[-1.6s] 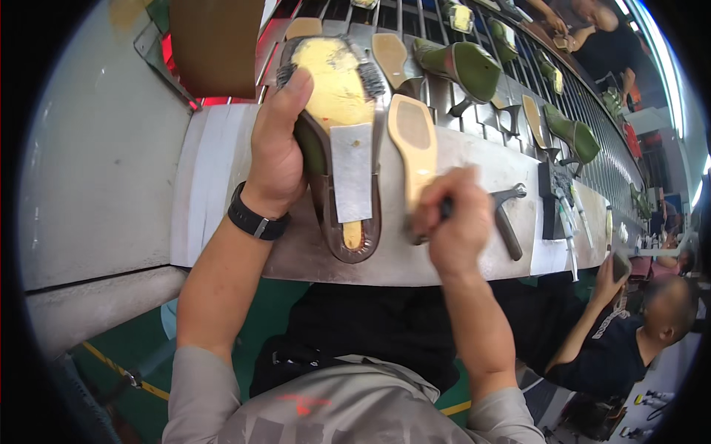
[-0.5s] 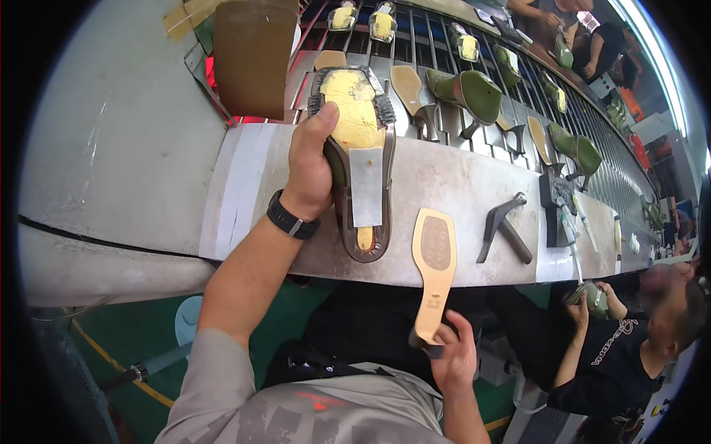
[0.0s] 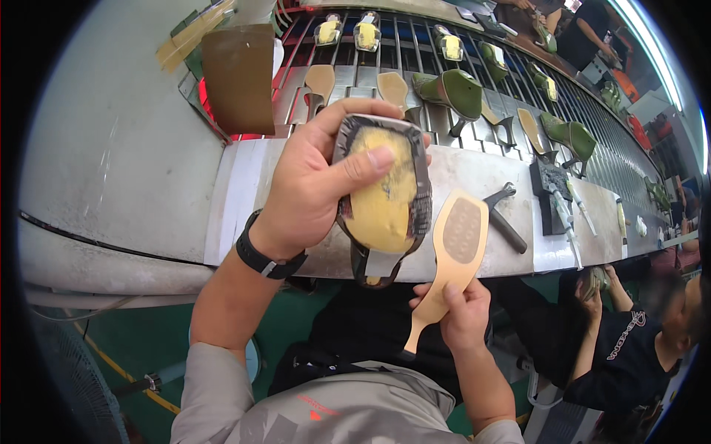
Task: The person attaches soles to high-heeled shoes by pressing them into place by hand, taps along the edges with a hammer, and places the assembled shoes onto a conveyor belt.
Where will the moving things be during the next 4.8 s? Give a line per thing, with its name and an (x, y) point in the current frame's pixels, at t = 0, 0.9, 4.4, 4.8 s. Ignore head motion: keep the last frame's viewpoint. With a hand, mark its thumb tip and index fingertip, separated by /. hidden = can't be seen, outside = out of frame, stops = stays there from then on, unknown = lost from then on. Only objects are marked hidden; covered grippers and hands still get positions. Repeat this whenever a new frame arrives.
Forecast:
shoe upper on green last: (381, 194) (355, 246) (237, 196) (242, 193)
tan sole with silver heel: (452, 261) (382, 298) (214, 229) (209, 217)
left hand: (381, 148)/(395, 106) (366, 323)/(403, 206) (212, 166)/(213, 160) (191, 150)/(200, 148)
right hand: (444, 285)/(430, 280) (389, 317)/(363, 315) (237, 263)/(254, 265) (242, 244)/(265, 249)

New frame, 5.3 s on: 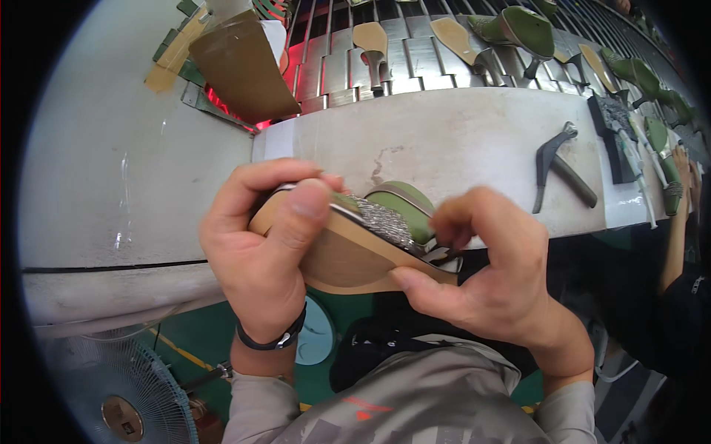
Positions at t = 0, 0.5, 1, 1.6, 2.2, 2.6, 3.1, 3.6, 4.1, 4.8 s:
shoe upper on green last: (378, 220) (482, 183) (426, 190) (403, 178) (402, 184) (413, 179) (426, 181) (428, 187) (428, 191) (423, 179)
tan sole with silver heel: (350, 261) (464, 212) (450, 209) (418, 194) (423, 188) (439, 176) (448, 173) (451, 175) (450, 181) (450, 175)
left hand: (296, 179)/(311, 160) (363, 126)/(419, 140) (375, 84)/(444, 120) (346, 94)/(450, 128) (373, 65)/(445, 105) (416, 64)/(454, 82) (412, 58)/(457, 93) (406, 68)/(449, 82) (407, 78)/(448, 82) (428, 89)/(424, 74)
right hand: (400, 263)/(439, 227) (561, 217)/(548, 191) (451, 184)/(430, 133) (432, 191)/(428, 160) (427, 146)/(420, 119) (450, 136)/(450, 107) (421, 136)/(444, 143) (445, 162)/(445, 129) (431, 147)/(439, 131) (409, 135)/(418, 111)

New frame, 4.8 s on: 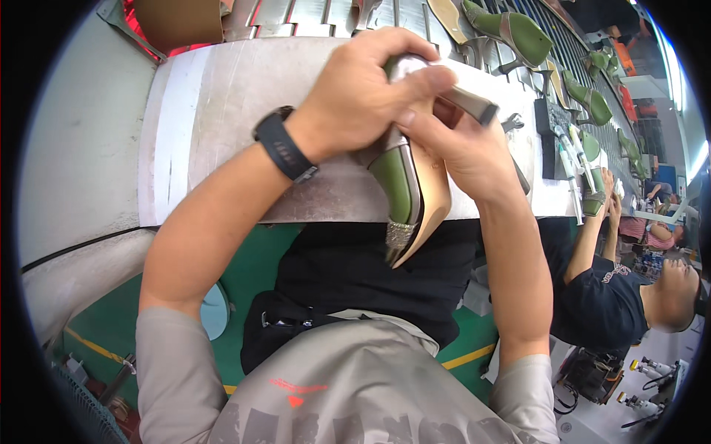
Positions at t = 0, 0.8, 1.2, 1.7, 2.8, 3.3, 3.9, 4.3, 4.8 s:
shoe upper on green last: (394, 172) (403, 147) (402, 146) (396, 152) (409, 152) (427, 152) (435, 158) (433, 162) (431, 167)
tan sole with silver heel: (430, 172) (400, 189) (401, 189) (396, 197) (422, 190) (447, 166) (461, 152) (452, 176) (440, 185)
dark cobbler's hammer: (514, 150) (514, 150) (514, 150) (514, 150) (514, 150) (522, 180) (531, 207) (537, 171) (535, 181)
left hand: (439, 73)/(423, 56) (380, 217)/(386, 152) (395, 228)/(392, 152) (402, 169)/(401, 114) (406, 186)/(402, 119) (428, 184)/(459, 98) (429, 189)/(468, 99) (423, 201)/(464, 103) (417, 203)/(459, 102)
right hand: (399, 117)/(400, 93) (397, 189)/(421, 117) (417, 174)/(431, 112) (422, 190)/(433, 128) (461, 160)/(481, 113) (501, 158)/(502, 133) (487, 191)/(499, 163) (505, 159)/(500, 140) (497, 180)/(495, 153)

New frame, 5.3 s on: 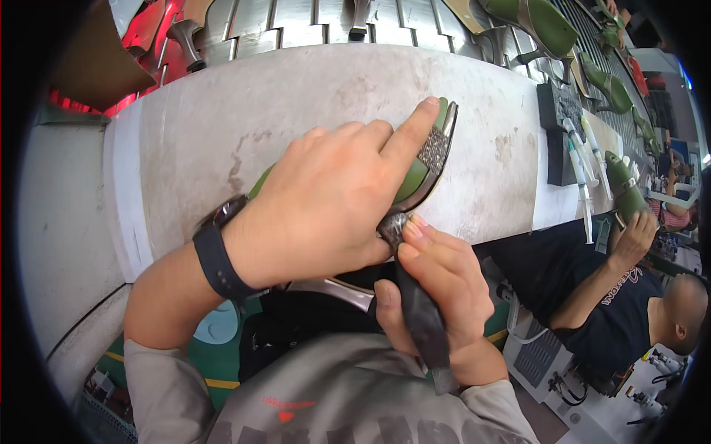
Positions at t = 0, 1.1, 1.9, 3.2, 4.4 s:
shoe upper on green last: (400, 183) (366, 184) (396, 168) (348, 301) (284, 212)
tan sole with silver heel: (383, 250) (358, 226) (375, 231) (438, 359) (323, 189)
dark cobbler's hammer: (420, 305) (394, 312) (559, 244) (603, 360) (466, 282)
left hand: (380, 215)/(428, 96) (394, 173)/(390, 132) (414, 202)/(402, 110) (436, 331)/(525, 298) (341, 267)/(346, 255)
right hand: (383, 270)/(405, 240) (366, 266)/(374, 251) (552, 218)/(556, 184) (555, 427)/(556, 335) (412, 314)/(410, 259)

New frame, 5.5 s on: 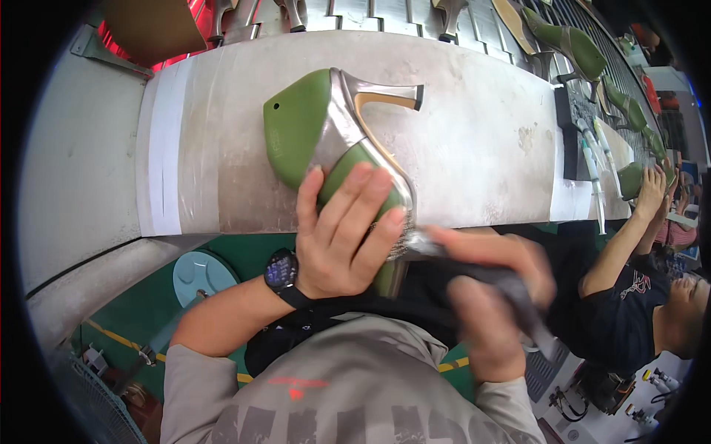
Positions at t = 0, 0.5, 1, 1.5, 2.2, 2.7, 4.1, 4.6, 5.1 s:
shoe upper on green last: (339, 166) (334, 170) (325, 167) (343, 180) (346, 180) (353, 146) outside stops
tan sole with silver heel: (381, 150) (372, 153) (378, 171) (373, 155) (376, 162) (407, 156) (387, 10) stops
dark cobbler's hammer: (489, 280) (507, 221) (448, 109) (452, 119) (444, 98) (477, 135) stops
tan sole with silver heel: hidden hidden hidden hidden hidden hidden (537, 64) outside outside
left hand: (386, 225)/(388, 198) (386, 239)/(396, 218) (382, 235)/(395, 213) (340, 230)/(334, 77) (341, 224)/(329, 71) (369, 180)/(401, 110) (338, 133)/(342, 120) (359, 132)/(358, 116) (341, 123)/(340, 108)
right hand: (488, 285)/(498, 246) (466, 222)/(463, 189) (399, 87)/(388, 86) (472, 50)/(448, 75) (428, 23)/(432, 54) (469, 176)/(472, 118) (565, 78)/(564, 69) outside outside

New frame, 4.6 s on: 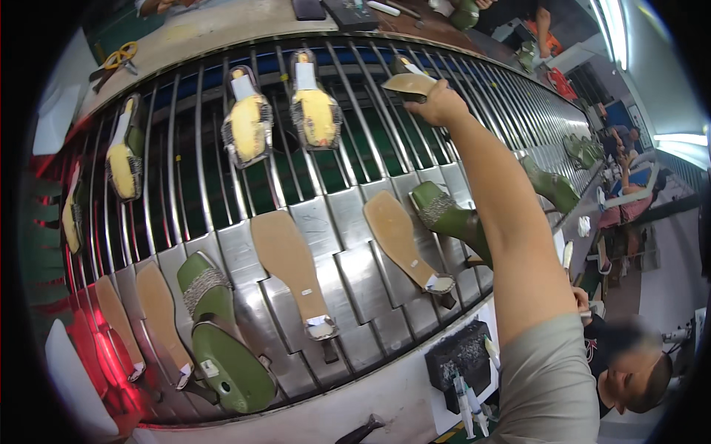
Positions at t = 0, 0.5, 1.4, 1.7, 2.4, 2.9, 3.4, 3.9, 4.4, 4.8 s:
tan sole with silver heel: (413, 87) (419, 74) (311, 430) (292, 442) outside outside outside outside hidden hidden
shoe upper on green last: (409, 67) (280, 178) (165, 345) (174, 344) (210, 320) (214, 324) (241, 341) (271, 349) (287, 354) (290, 385)
left hand: outside outside/(272, 440) outside outside outside unknown
right hand: (413, 103)/(447, 82) (434, 109)/(477, 70) (288, 439)/(291, 429) outside/(312, 421) outside outside outside unknown

